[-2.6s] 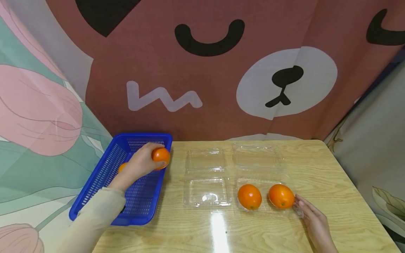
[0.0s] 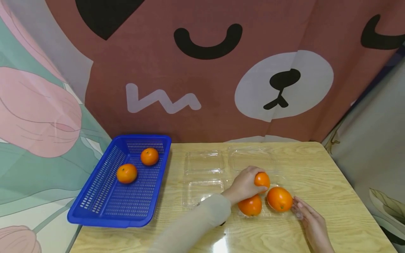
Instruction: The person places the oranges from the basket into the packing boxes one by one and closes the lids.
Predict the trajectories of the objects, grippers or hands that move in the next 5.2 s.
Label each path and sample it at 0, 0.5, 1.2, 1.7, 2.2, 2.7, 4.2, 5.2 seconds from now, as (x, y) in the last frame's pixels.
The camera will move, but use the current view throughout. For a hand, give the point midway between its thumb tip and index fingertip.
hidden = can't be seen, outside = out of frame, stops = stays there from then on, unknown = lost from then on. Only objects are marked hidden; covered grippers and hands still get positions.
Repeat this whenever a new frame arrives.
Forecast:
left hand: (268, 180) (272, 186) (267, 174) (255, 164) (240, 157) (238, 157) (245, 186) (246, 201)
right hand: (299, 199) (299, 199) (298, 199) (298, 199) (298, 199) (299, 200) (299, 202) (306, 206)

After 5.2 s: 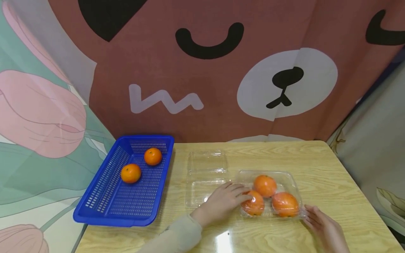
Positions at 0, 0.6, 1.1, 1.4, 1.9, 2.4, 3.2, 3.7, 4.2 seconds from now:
left hand: (249, 201) (245, 209) (244, 221) (251, 220) (251, 218) (250, 218) (221, 215) (194, 213) (188, 216)
right hand: (311, 206) (302, 213) (302, 214) (303, 214) (304, 213) (303, 211) (272, 224) (244, 219) (235, 210)

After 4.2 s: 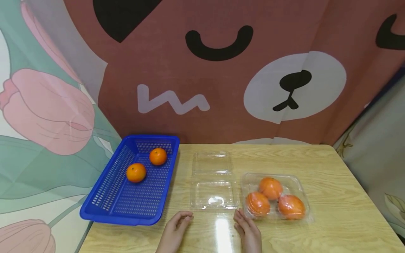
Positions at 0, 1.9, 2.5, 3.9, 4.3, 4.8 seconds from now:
left hand: (193, 216) (195, 211) (180, 189) (160, 145) (159, 149) (161, 155)
right hand: (240, 212) (237, 199) stops

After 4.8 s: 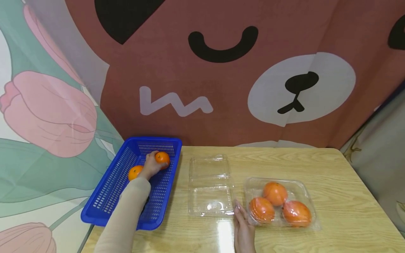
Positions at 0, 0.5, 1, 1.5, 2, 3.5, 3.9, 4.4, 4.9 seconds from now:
orange: (161, 160) (158, 157) (160, 148) (171, 150) (188, 161) (223, 199) stops
left hand: (163, 157) (159, 155) (162, 145) (172, 147) (192, 159) (229, 201) (229, 201) (221, 194) (193, 174)

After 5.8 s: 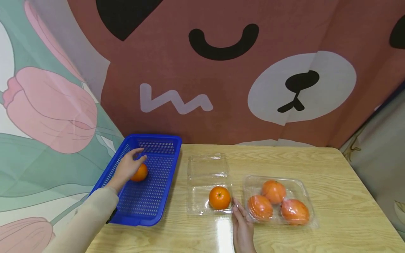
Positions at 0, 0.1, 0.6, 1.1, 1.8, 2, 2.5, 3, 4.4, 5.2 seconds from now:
orange: (139, 172) (139, 172) (139, 172) (139, 172) (138, 171) (140, 171) (141, 163) (149, 166) (196, 194) (201, 200)
left hand: (146, 152) (144, 154) (141, 157) (140, 165) (141, 167) (142, 166) (142, 157) (150, 159) (201, 194) (207, 201)

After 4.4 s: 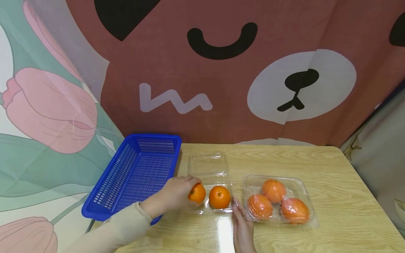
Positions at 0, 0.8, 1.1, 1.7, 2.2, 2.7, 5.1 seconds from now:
left hand: (201, 194) (207, 201) (207, 201) (214, 178) (208, 154) (201, 153) (201, 181)

